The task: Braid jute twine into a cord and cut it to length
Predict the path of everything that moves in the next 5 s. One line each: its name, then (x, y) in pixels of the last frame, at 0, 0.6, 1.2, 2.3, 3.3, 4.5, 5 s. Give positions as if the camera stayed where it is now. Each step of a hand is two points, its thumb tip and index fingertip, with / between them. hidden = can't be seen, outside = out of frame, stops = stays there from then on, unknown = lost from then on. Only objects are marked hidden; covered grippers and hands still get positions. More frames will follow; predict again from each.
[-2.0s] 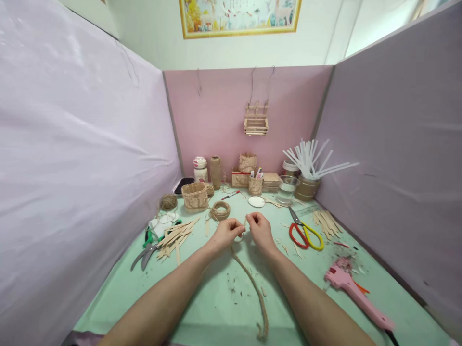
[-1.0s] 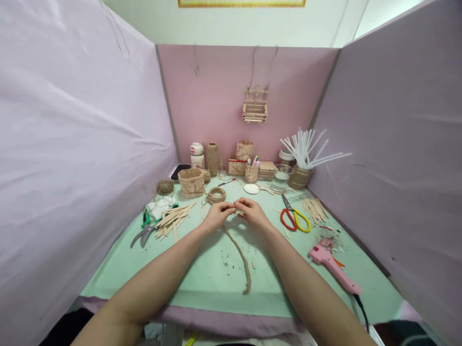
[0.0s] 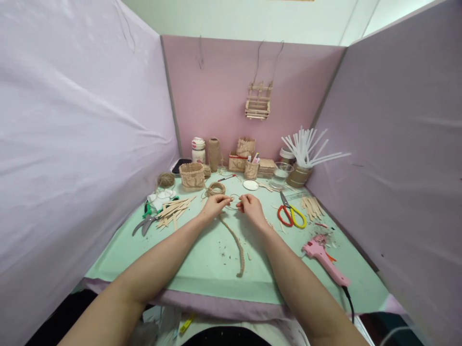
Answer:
braided jute cord: (234, 235) (234, 237) (234, 237) (233, 239) (237, 239) (241, 246) (237, 240)

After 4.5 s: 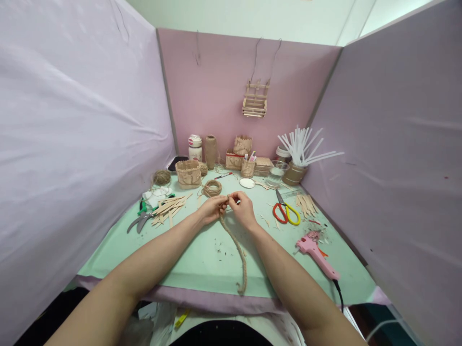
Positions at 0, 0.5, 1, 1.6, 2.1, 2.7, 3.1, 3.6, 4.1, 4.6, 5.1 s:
braided jute cord: (236, 242) (232, 237) (234, 241) (231, 238) (234, 238) (227, 222) (223, 218) (226, 218) (230, 225) stops
left hand: (230, 198)/(228, 201) (233, 200)/(230, 206) (235, 208)/(231, 212) (233, 202)/(235, 206) (236, 204)/(238, 204) (229, 199)/(231, 202) (227, 199)/(231, 203) (231, 206)/(233, 211) (231, 200)/(233, 206) (232, 200)/(235, 206) (223, 196)/(226, 199)
right hand: (230, 198)/(229, 200) (231, 197)/(232, 200) (235, 199)/(234, 202) (241, 191)/(241, 193) (240, 189)/(240, 193) (236, 194)/(236, 198) (237, 193)/(233, 199) (233, 193)/(232, 196) (231, 192)/(232, 199) stops

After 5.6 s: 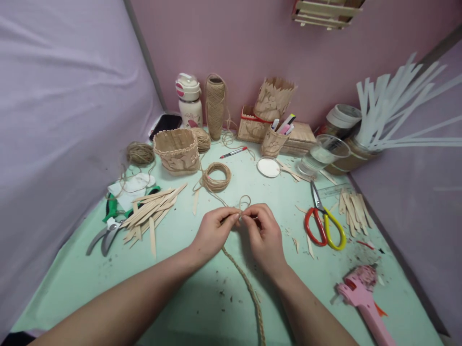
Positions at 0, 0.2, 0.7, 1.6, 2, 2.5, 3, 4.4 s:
braided jute cord: (240, 271) (241, 271) (240, 273) (241, 271) (243, 270) (240, 270) (241, 274) (246, 280)
left hand: (239, 215)/(244, 217) (238, 215)/(244, 215) (243, 219)/(248, 223) (238, 213)/(238, 216) (241, 215)/(241, 216) (239, 213)/(240, 212) (239, 215)/(240, 218) (249, 229)/(248, 237)
right hand: (248, 216)/(243, 218) (246, 214)/(245, 217) (248, 212)/(248, 214) (246, 211)/(251, 205) (244, 213)/(248, 208) (246, 213)/(243, 213) (245, 217)/(244, 218) (260, 206)/(259, 213)

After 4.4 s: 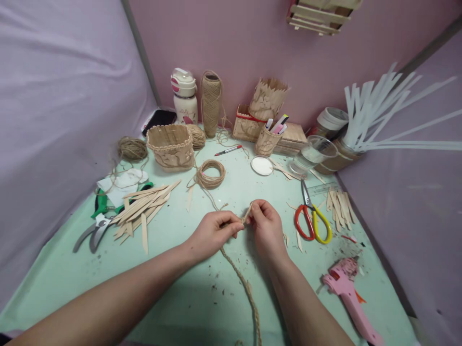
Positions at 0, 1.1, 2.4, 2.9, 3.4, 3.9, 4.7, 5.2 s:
left hand: (242, 225)/(241, 232) (239, 219)/(244, 222) (231, 206)/(233, 208) (238, 215)/(241, 211) (243, 219)/(242, 217) (242, 207)/(244, 217) (242, 214)/(238, 211) (240, 214)/(240, 211)
right hand: (253, 202)/(251, 209) (243, 208)/(240, 210) (244, 211)/(244, 202) (245, 212)/(243, 214) (244, 209)/(242, 210) (252, 205)/(248, 203) (246, 210)/(244, 206) (245, 207)/(241, 205)

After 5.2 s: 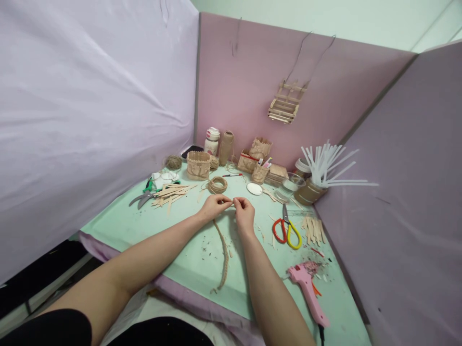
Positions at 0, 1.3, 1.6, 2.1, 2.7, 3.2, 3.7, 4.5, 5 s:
braided jute cord: (223, 243) (233, 246) (227, 240) (226, 237) (226, 239) (234, 252) (226, 235) (232, 256) (225, 243)

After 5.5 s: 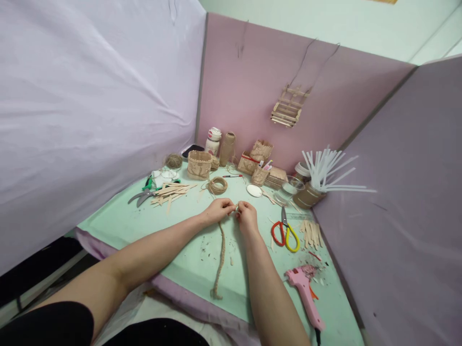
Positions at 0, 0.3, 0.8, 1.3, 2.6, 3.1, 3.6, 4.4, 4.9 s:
braided jute cord: (223, 249) (218, 246) (222, 246) (223, 253) (222, 249) (222, 251) (222, 270) (213, 258) (193, 257)
coil of jute twine: (217, 185) (217, 185) (217, 185) (217, 185) (217, 185) (217, 185) (221, 190) (218, 176) (227, 163)
left hand: (238, 207)/(234, 212) (234, 202)/(233, 206) (234, 200)/(232, 205) (238, 213)/(235, 218) (239, 206)/(241, 207) (240, 209)/(241, 214) (242, 230)/(242, 236) (216, 207)/(221, 213) (211, 223)/(216, 232)

